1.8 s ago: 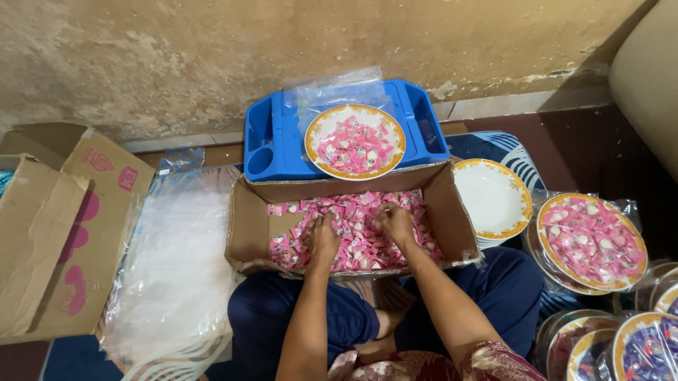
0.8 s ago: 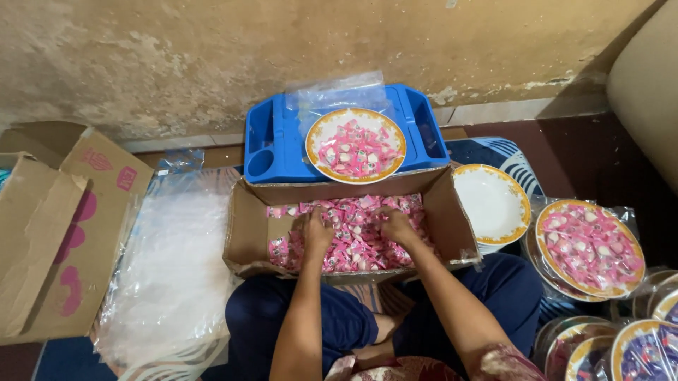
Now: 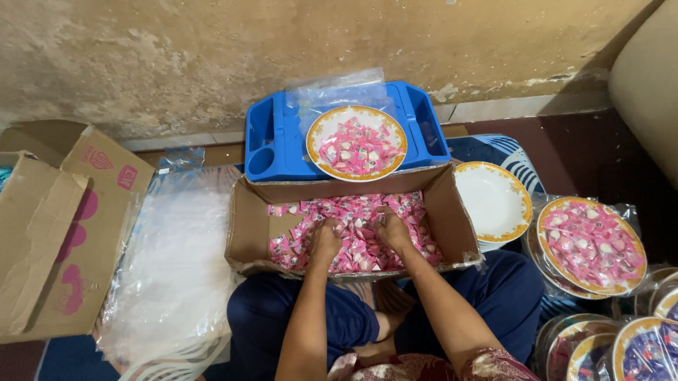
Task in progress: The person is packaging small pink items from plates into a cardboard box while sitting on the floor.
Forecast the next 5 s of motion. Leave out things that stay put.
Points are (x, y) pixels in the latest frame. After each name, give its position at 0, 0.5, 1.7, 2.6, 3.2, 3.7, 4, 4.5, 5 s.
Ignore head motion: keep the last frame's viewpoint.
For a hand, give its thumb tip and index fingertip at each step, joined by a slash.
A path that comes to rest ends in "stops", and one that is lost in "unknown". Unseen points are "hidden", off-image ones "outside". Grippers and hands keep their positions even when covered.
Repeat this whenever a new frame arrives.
handful of pink wrapped candies: hidden hidden hidden (335, 225) (339, 169) hidden hidden hidden hidden
handful of pink wrapped candies: hidden hidden hidden (376, 220) (396, 169) hidden hidden hidden hidden
left hand: (336, 233)/(340, 226) (336, 232)/(338, 223) (341, 237)/(336, 225) (337, 230)/(338, 222) (347, 178)/(349, 172) (319, 203)/(320, 190) (329, 219)/(331, 210) (334, 223)/(337, 215) (334, 224)/(338, 217)
right hand: (374, 225)/(374, 212) (383, 219)/(376, 213) (373, 239)/(377, 228) (368, 224)/(366, 220) (397, 173)/(391, 169) (343, 163)/(350, 149) (351, 162)/(358, 155) (360, 147)/(372, 133) (350, 147)/(362, 136)

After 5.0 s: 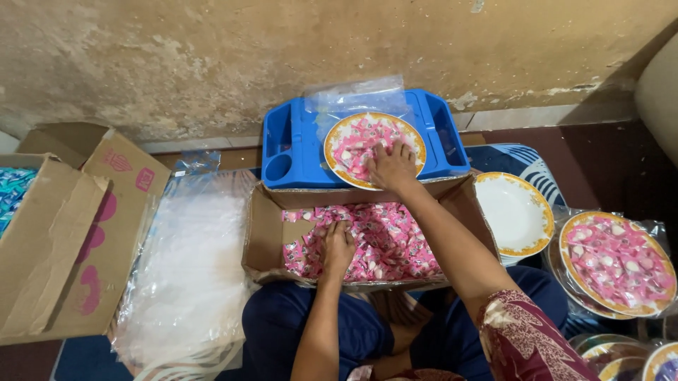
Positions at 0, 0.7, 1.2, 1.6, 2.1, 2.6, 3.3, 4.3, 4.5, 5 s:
left hand: (348, 235)/(352, 228) (349, 234)/(351, 227) (349, 233)/(351, 226) (349, 233)/(353, 228) (350, 235)/(354, 229) (351, 234)/(353, 228) (350, 234)/(354, 228) (354, 261)/(356, 253) (355, 259)/(353, 250) (349, 248)/(352, 236)
right hand: (367, 157)/(379, 146) (367, 153)/(372, 148) (356, 146)/(351, 139) (389, 166)/(383, 167) (374, 159)/(375, 146) (355, 159)/(359, 141) (356, 163)/(357, 147) (393, 257)/(394, 249) (397, 251)/(398, 248) (396, 235)/(393, 231)

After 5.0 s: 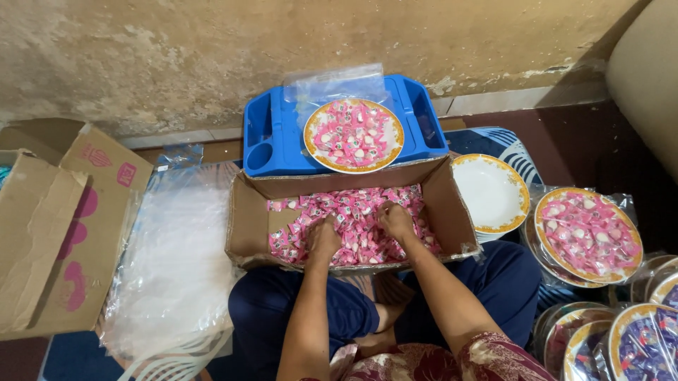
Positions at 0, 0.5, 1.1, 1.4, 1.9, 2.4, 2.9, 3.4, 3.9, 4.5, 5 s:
handful of pink wrapped candies: (331, 221) (323, 197) hidden hidden hidden hidden hidden hidden hidden hidden hidden
handful of pink wrapped candies: (383, 211) (384, 190) hidden hidden hidden hidden hidden hidden hidden hidden hidden
handful of pink wrapped candies: hidden hidden hidden hidden (338, 224) (332, 216) (334, 143) hidden hidden hidden hidden
handful of pink wrapped candies: hidden hidden hidden hidden (382, 216) (374, 216) (377, 135) hidden hidden hidden hidden
handful of pink wrapped candies: hidden hidden hidden hidden hidden hidden hidden hidden (335, 223) (330, 214) (342, 147)
handful of pink wrapped candies: hidden hidden hidden hidden hidden hidden hidden hidden (377, 215) (369, 213) (371, 144)
left hand: (334, 233)/(337, 222) (326, 204)/(332, 197) (333, 222)/(332, 213) (348, 246)/(343, 230) (343, 241)/(346, 232) (333, 226)/(341, 218) (333, 159)/(340, 137) (335, 242)/(326, 225) (341, 240)/(340, 226) (334, 223)/(340, 212) (344, 157)/(350, 135)
right hand: (379, 218)/(376, 215) (384, 191)/(380, 187) (380, 223)/(376, 219) (383, 249)/(383, 239) (377, 220)/(378, 212) (375, 223)/(372, 221) (373, 151)/(365, 118) (382, 231)/(386, 217) (374, 224)/(371, 218) (372, 218)/(366, 213) (373, 153)/(364, 132)

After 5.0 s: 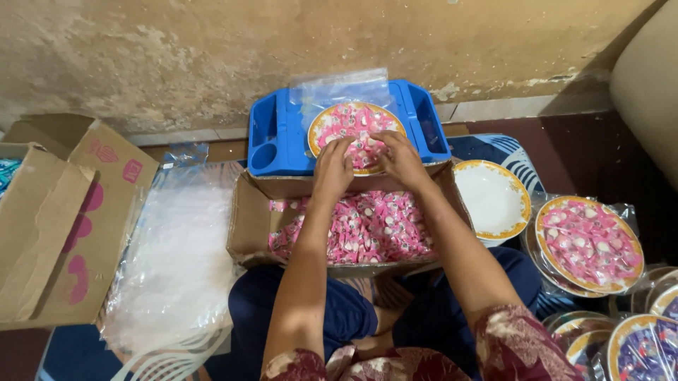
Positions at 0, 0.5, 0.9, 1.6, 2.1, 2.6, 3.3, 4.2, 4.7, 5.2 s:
handful of pink wrapped candies: hidden hidden hidden (334, 224) (335, 156) hidden hidden hidden hidden hidden
handful of pink wrapped candies: hidden hidden hidden (377, 221) (379, 162) hidden hidden hidden hidden hidden
handful of pink wrapped candies: hidden hidden hidden hidden hidden hidden (340, 221) (335, 156) hidden hidden
handful of pink wrapped candies: hidden hidden hidden hidden hidden hidden (381, 216) (373, 146) hidden hidden
left hand: (350, 159)/(355, 138) (344, 238)/(345, 227) (343, 243)/(349, 236) (339, 237)/(344, 227) (339, 158)/(342, 145) (340, 225)/(339, 212) (341, 232)/(346, 222) (335, 166)/(337, 146) (335, 214)/(340, 207) (337, 219)/(343, 212)
right hand: (378, 156)/(369, 136) (374, 240)/(373, 222) (378, 242)/(372, 232) (375, 228)/(371, 222) (380, 159)/(381, 151) (377, 225)/(376, 214) (382, 230)/(376, 216) (373, 150)/(367, 140) (350, 156)/(353, 149) (342, 150)/(343, 136)

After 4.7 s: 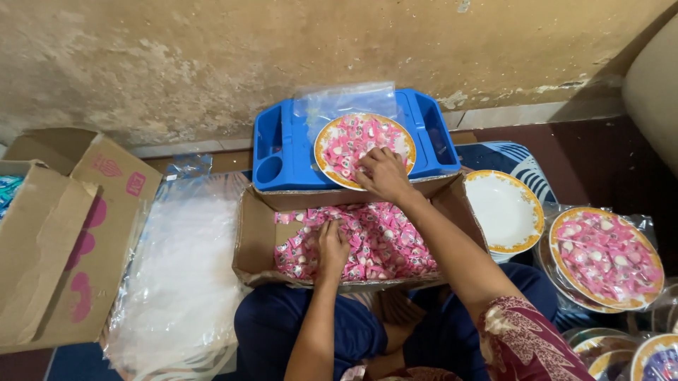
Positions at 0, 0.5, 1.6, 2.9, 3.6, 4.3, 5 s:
handful of pink wrapped candies: hidden hidden hidden hidden hidden (343, 241) (348, 179)
handful of pink wrapped candies: hidden hidden hidden hidden hidden (397, 232) (402, 178)
left hand: (341, 233)/(346, 226) (344, 238)/(349, 231) (339, 260)/(332, 235) (344, 189)/(340, 180) (349, 261)/(350, 246) (347, 251)/(348, 244) (349, 188)/(354, 172)
right hand: (356, 174)/(359, 166) (348, 168)/(350, 152) (385, 247)/(394, 232) (386, 191)/(390, 181) (386, 260)/(387, 250) (396, 236)/(386, 230) (409, 179)/(397, 166)

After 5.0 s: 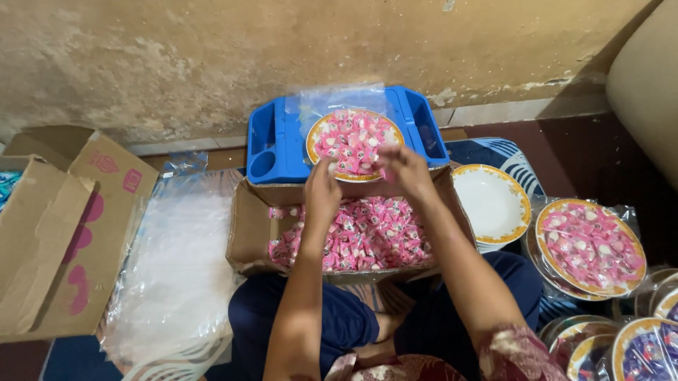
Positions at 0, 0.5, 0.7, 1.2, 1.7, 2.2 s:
handful of pink wrapped candies: hidden hidden hidden (335, 227) (326, 213) (322, 172)
handful of pink wrapped candies: hidden hidden hidden (374, 221) (370, 213) (356, 153)
left hand: (334, 175)/(338, 159) (329, 221)/(331, 211) (336, 239)/(338, 223) (336, 237)/(340, 229) (332, 215)/(335, 208) (327, 179)/(329, 165)
right hand: (390, 165)/(379, 153) (381, 216)/(374, 207) (370, 241)/(377, 227) (371, 235)/(369, 221) (374, 223)/(362, 210) (349, 160)/(350, 147)

